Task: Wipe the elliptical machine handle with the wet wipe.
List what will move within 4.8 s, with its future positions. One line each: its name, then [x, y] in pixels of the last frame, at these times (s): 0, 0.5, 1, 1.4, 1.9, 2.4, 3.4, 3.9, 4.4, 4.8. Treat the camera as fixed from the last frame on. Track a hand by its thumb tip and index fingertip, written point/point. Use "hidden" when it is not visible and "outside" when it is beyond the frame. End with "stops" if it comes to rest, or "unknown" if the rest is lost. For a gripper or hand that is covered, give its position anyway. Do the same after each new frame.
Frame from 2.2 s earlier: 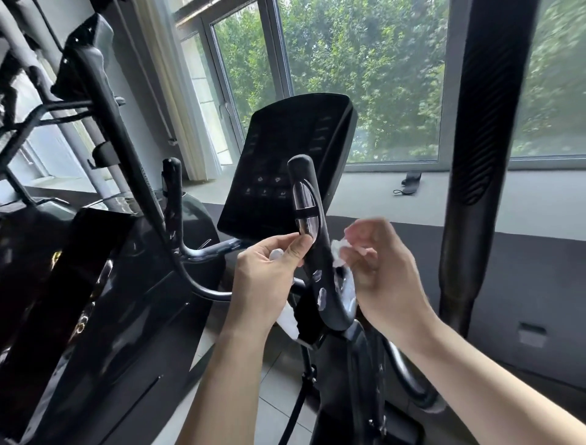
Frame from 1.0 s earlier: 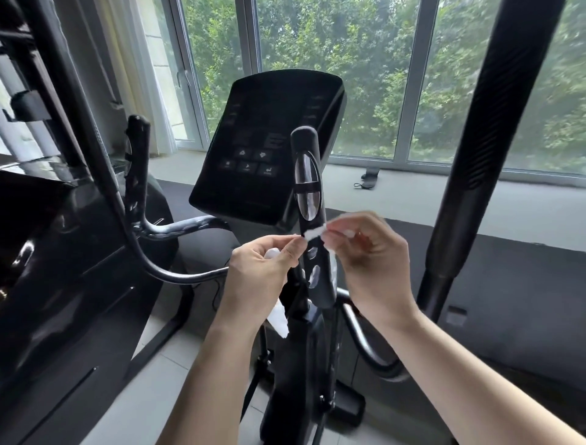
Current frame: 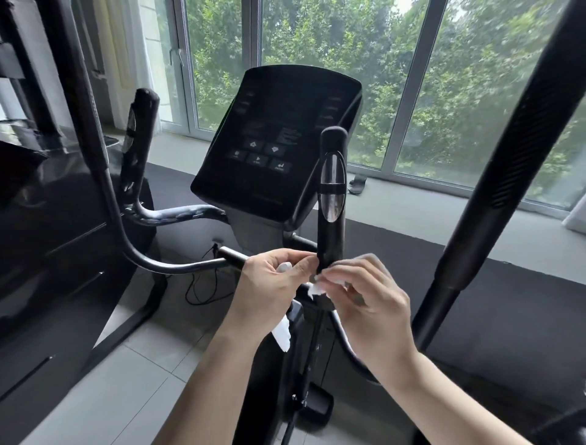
large white wet wipe: [282, 330] [283, 332] [283, 340] [282, 344] [284, 355] [295, 366] [300, 368] [299, 368] stops
small white wet wipe piece: [317, 287] [326, 265] [320, 312] [313, 265] [353, 296] [338, 282] [343, 290] [337, 273] [336, 262] [339, 295]
left hand: [316, 254]/[315, 257] [317, 257]/[315, 261] [314, 264]/[314, 270] [315, 265]/[312, 283] [316, 275]/[317, 283] [336, 280]/[333, 288] [333, 282]/[330, 288] stops
right hand: [323, 278]/[328, 276] [334, 269]/[334, 255] [327, 305]/[323, 301] [325, 260]/[321, 254] [361, 296]/[365, 288] [345, 292]/[340, 284] [345, 302]/[346, 297] [345, 273]/[343, 274] [335, 257]/[337, 260] [340, 286]/[338, 290]

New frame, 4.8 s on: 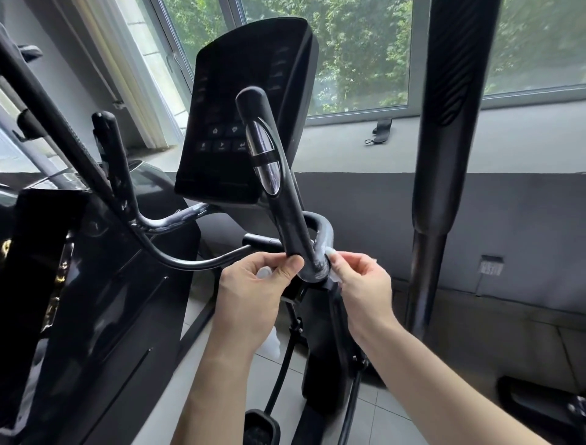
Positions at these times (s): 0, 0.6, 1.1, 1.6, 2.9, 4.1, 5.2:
large white wet wipe: [269, 343] [272, 342] [251, 380] [249, 379] [292, 269] [263, 261] [260, 230]
small white wet wipe piece: [331, 262] [332, 276] [322, 304] [276, 297] hidden hidden hidden
left hand: [298, 254]/[294, 261] [297, 254]/[292, 262] [280, 282]/[280, 276] [273, 284]/[276, 283] [298, 257]/[303, 263] [258, 222]/[273, 225] [271, 222]/[268, 226]
right hand: [330, 253]/[330, 258] [331, 263]/[324, 272] [327, 292]/[324, 305] [305, 297]/[295, 298] [303, 267]/[297, 243] [293, 262]/[295, 241] [308, 267]/[300, 243]

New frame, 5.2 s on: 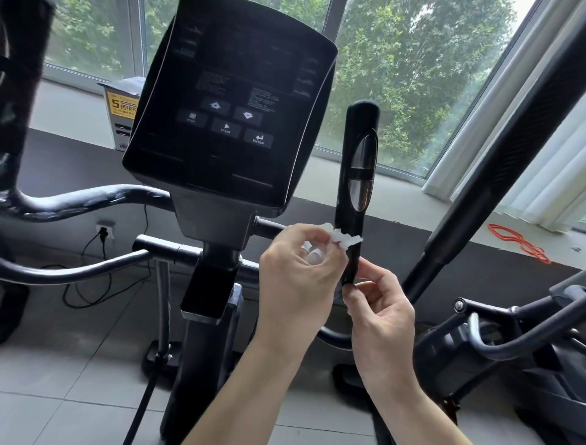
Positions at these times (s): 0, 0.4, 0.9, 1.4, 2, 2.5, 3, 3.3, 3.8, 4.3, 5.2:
large white wet wipe: [320, 244] [312, 275] [304, 249] [306, 256] [302, 287] [284, 236] [312, 323] [311, 310] [301, 311] [298, 303] [346, 365]
left hand: [342, 238]/[334, 242] [317, 271]/[317, 273] [304, 247]/[305, 249] [307, 258]/[306, 259] [308, 275]/[308, 280] [282, 235]/[281, 237] [312, 289]/[313, 296] [307, 277]/[307, 281] [328, 263]/[327, 276] [333, 266]/[321, 283] [344, 328]/[348, 325]
right hand: [348, 285]/[352, 262] [346, 282]/[352, 262] [342, 280]/[350, 261] [342, 280]/[351, 260] [341, 280]/[350, 263] [343, 278]/[349, 263] [342, 280]/[350, 264] [342, 278]/[352, 262] [344, 280]/[351, 263] [343, 283]/[351, 265] [355, 418]/[352, 390]

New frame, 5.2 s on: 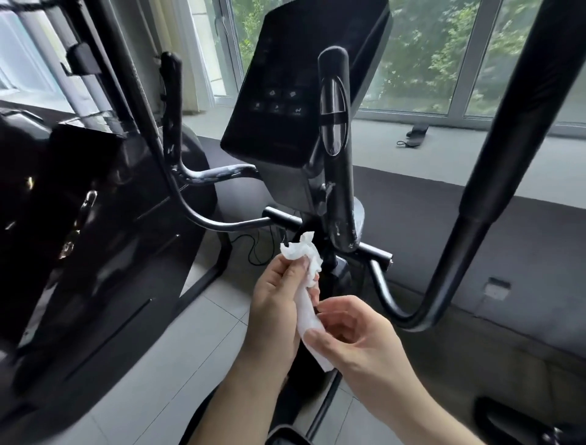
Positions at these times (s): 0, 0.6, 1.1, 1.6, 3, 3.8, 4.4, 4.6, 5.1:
large white wet wipe: [307, 289] [317, 294] [314, 299] [323, 289] [317, 318] [344, 330] [337, 309] [285, 324] [289, 233]
small white wet wipe piece: hidden hidden hidden hidden hidden hidden hidden [384, 294] [376, 197]
left hand: [305, 256]/[317, 259] [308, 266]/[314, 274] [303, 273]/[311, 276] [285, 276]/[281, 302] [286, 287]/[294, 307] [327, 330]/[314, 326] [315, 308]/[318, 306] [304, 280]/[283, 312] [300, 193]/[307, 210]
right hand: [306, 334]/[313, 314] [340, 301]/[333, 312] [316, 305]/[320, 289] [334, 289]/[333, 294] [358, 303]/[342, 307] [396, 277]/[387, 284] [389, 285]/[380, 289] [401, 291]/[387, 271] [392, 193]/[389, 192]

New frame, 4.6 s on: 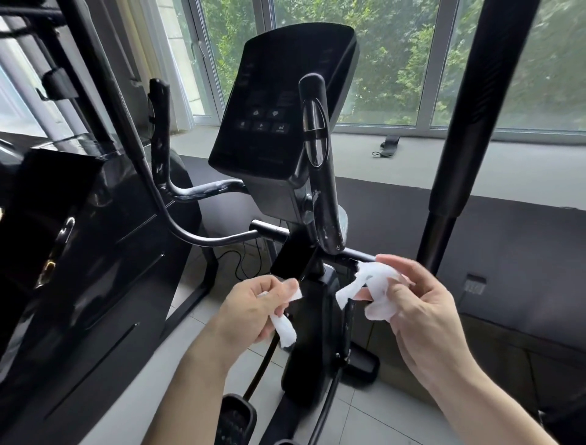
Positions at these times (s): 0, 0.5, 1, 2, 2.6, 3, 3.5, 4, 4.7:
large white wet wipe: [284, 322] [282, 238] [289, 176] [287, 182] [287, 200] [287, 199] [287, 199] [285, 204] [293, 226]
small white wet wipe piece: [371, 287] [358, 200] [328, 175] [297, 62] [332, 177] [312, 170] [312, 175] [324, 199] [344, 253]
left hand: [298, 280]/[281, 311] [291, 201]/[298, 216] [307, 141]/[313, 142] [311, 175]/[311, 166] [308, 185]/[313, 180] [305, 181]/[309, 180] [305, 180]/[309, 180] [307, 191]/[310, 190] [316, 216]/[316, 216]
right hand: [386, 284]/[373, 266] [370, 196]/[368, 195] [330, 186]/[326, 178] [308, 57]/[300, 60] [334, 171]/[329, 164] [321, 176]/[313, 171] [321, 178]/[314, 172] [333, 190]/[327, 184] [347, 244]/[343, 244]

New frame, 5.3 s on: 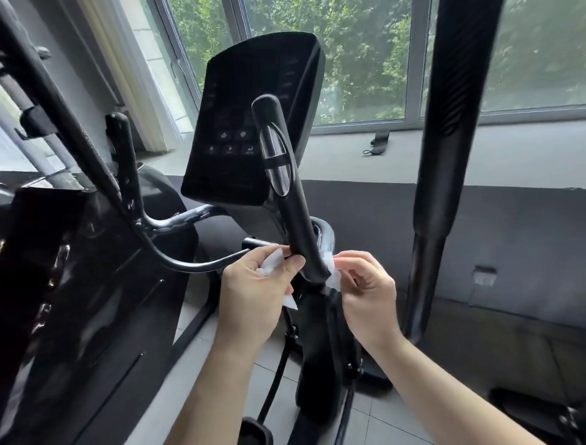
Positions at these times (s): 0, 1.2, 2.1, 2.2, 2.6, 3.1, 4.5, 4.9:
large white wet wipe: [274, 267] [276, 266] [259, 226] [259, 224] [276, 248] [266, 226] [290, 249] [294, 288]
left hand: [299, 254]/[295, 251] [281, 247]/[291, 260] [264, 219]/[274, 240] [265, 212]/[276, 234] [271, 245]/[289, 257] [276, 215]/[277, 215] [297, 259]/[297, 254] [298, 290]/[295, 294]
right hand: [339, 271]/[331, 266] [324, 264]/[310, 252] [318, 251]/[298, 235] [317, 252]/[300, 235] [319, 256]/[302, 236] [319, 265]/[303, 244] [325, 269]/[308, 248] [325, 284]/[317, 268]

